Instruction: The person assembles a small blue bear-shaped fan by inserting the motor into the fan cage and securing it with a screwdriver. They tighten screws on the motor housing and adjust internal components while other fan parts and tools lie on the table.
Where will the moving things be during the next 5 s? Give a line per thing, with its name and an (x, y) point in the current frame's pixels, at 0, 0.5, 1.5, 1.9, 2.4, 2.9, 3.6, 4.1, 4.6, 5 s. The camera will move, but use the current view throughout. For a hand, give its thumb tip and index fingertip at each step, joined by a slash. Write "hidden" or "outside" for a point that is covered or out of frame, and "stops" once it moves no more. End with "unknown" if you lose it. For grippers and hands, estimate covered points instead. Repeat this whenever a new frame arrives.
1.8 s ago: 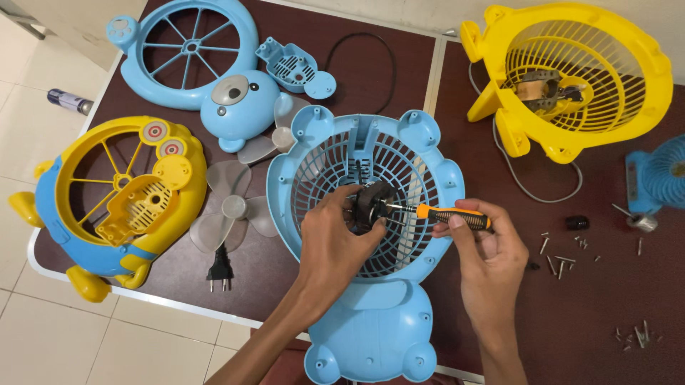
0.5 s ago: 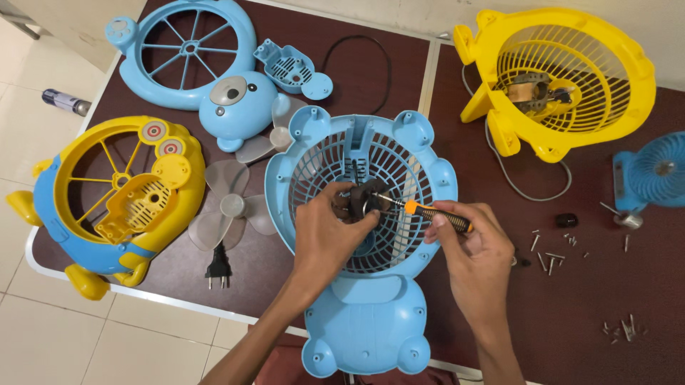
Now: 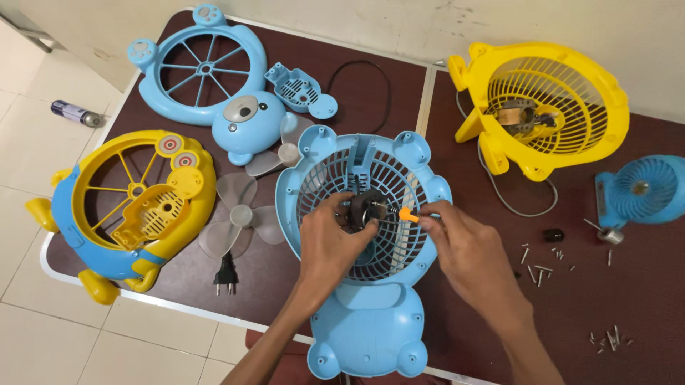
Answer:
right hand: (420, 220)/(429, 206) (426, 227)/(427, 221) (431, 226)/(436, 218) (430, 231)/(440, 218) (429, 227)/(438, 208) (427, 230)/(445, 213) (423, 228)/(429, 213) (428, 218)/(437, 208) (426, 224)/(432, 213) (424, 223)/(443, 198)

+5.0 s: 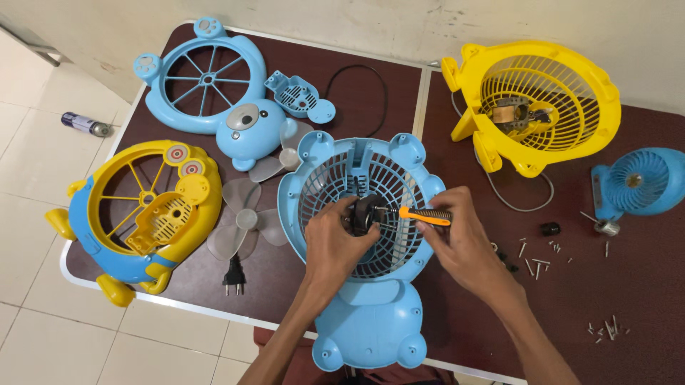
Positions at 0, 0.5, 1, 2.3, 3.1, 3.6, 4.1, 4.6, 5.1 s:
orange and black screwdriver: (415, 215) (415, 215) (418, 215) (419, 212) (416, 218) (407, 215) (406, 219) stops
right hand: (417, 224)/(435, 199) (413, 226)/(430, 205) (431, 212)/(429, 209) (425, 226)/(439, 202) (423, 231)/(427, 216) (412, 230)/(414, 210) (407, 227)/(411, 213) (408, 237)/(408, 218) (408, 236)/(409, 216)

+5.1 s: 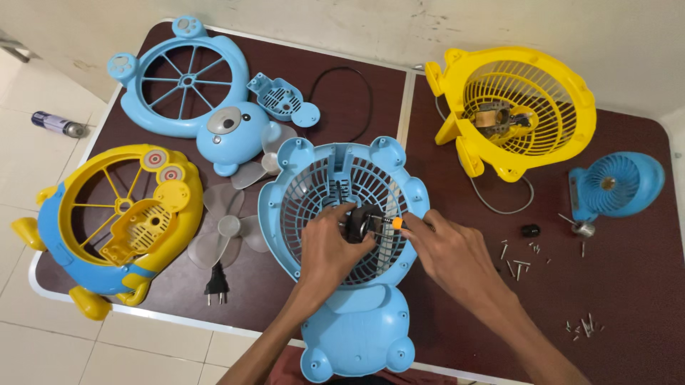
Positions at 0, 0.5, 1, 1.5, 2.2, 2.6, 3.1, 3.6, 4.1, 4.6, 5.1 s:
orange and black screwdriver: (402, 225) (454, 238) (471, 281) (470, 282) (479, 293) stops
black fan motor with copper coil: (362, 222) (357, 218) (350, 218) (348, 220) (370, 218) (364, 225) stops
blue bear-shaped fan cage with base: (347, 232) (347, 232) (347, 232) (354, 229) (372, 234) stops
small silver screw: hidden hidden hidden hidden hidden hidden hidden hidden hidden (601, 325) (540, 247)
left hand: (369, 237)/(352, 205) (370, 231)/(352, 206) (367, 238)/(345, 212) (356, 237)/(335, 211) (398, 228)/(392, 208) (495, 251)/(496, 231) (492, 267)/(494, 251) (533, 293)/(538, 278) (550, 307)/(555, 289) (555, 292)/(558, 271) (432, 244)/(434, 222)
right hand: (406, 239)/(406, 219) (450, 245)/(454, 230) (468, 287)/(476, 277) (471, 289)/(476, 281) (542, 279)/(542, 272) (532, 277)/(541, 270) (518, 253)/(530, 254) (595, 311)/(598, 309) (604, 335)/(610, 335) (618, 328)/(610, 321) (542, 260)/(539, 252)

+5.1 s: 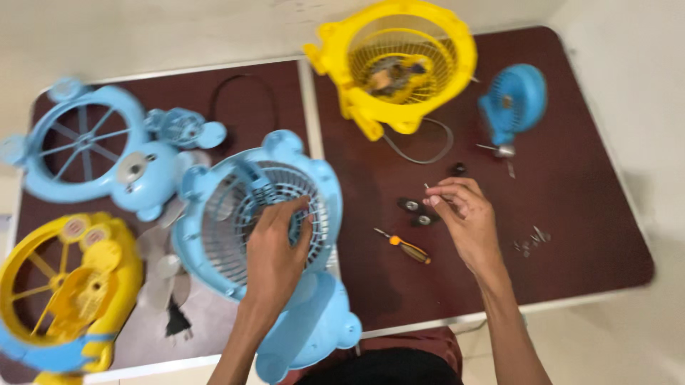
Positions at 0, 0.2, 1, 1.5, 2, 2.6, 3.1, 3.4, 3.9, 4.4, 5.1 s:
orange and black screwdriver: (405, 246) (405, 246) (405, 246) (405, 246) (405, 246) (405, 246) (405, 246) (402, 246) (397, 246) (392, 246) (330, 232)
small silver screw: (427, 187) (363, 187) hidden hidden hidden hidden hidden hidden hidden hidden hidden
left hand: (307, 221)/(304, 200) (250, 221)/(241, 204) (260, 228)/(253, 229) (263, 231)/(256, 226) (267, 239)/(250, 216) stops
right hand: (432, 199)/(428, 192) (371, 207)/(366, 196) (274, 240)/(267, 226) (276, 248)/(267, 232) (273, 248)/(264, 216) (275, 243)/(281, 236) (283, 242)/(277, 235) (278, 242)/(289, 237) (275, 243)/(293, 245) (362, 224)/(371, 220) (313, 248)/(321, 233)

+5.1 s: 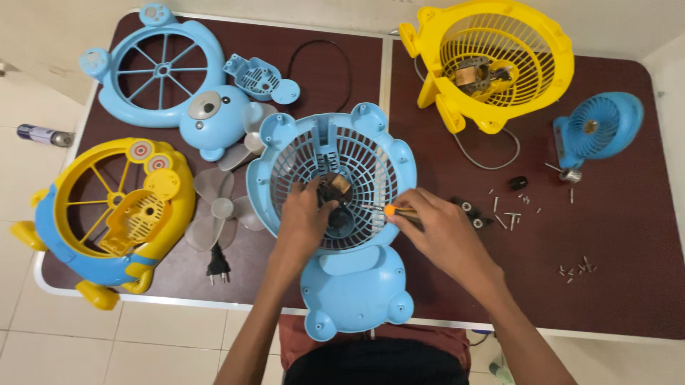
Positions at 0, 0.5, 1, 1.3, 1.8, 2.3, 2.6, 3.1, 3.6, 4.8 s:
orange and black screwdriver: (395, 211) (371, 204) (362, 205) (357, 205) (356, 197) (359, 202) (353, 205) (360, 203) (352, 200) (356, 205)
left hand: (335, 204)/(320, 176) (333, 205)/(318, 180) (334, 206)/(320, 180) (333, 206)/(321, 179) (333, 205)/(320, 178) (333, 206)/(313, 175) (334, 207)/(312, 181) (334, 207)/(310, 184) (333, 206)/(316, 193) (332, 206)/(313, 190)
right hand: (392, 220)/(401, 208) (371, 213)/(376, 197) (355, 208)/(373, 199) (375, 214)/(361, 190) (369, 206)/(362, 177) (356, 210)/(373, 197) (366, 217)/(367, 194) (369, 212)/(378, 193) (357, 209)/(368, 186) (356, 208)/(375, 187)

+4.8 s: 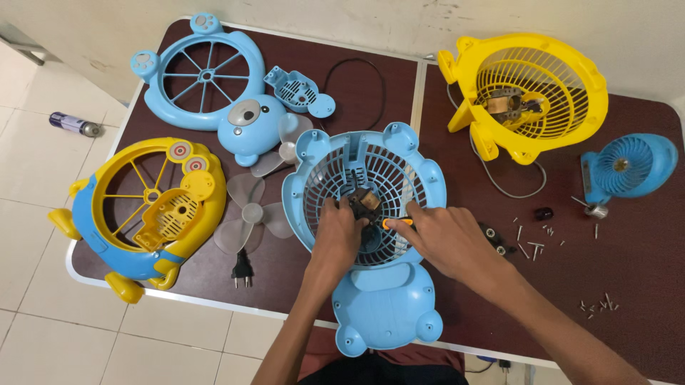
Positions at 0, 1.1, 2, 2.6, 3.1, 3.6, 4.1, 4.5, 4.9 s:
left hand: (364, 221)/(346, 204) (366, 221)/(348, 206) (366, 222)/(348, 192) (362, 224)/(353, 193) (362, 223)/(350, 196) (364, 217)/(356, 195) (370, 212)/(363, 193) (370, 217)/(362, 198) (367, 220)/(352, 204)
right hand: (392, 225)/(411, 207) (398, 228)/(412, 208) (395, 231)/(412, 211) (392, 227)/(408, 208) (383, 235)/(403, 216) (391, 233)/(396, 209) (389, 229)/(391, 202) (388, 221)/(402, 205) (396, 229)/(400, 206)

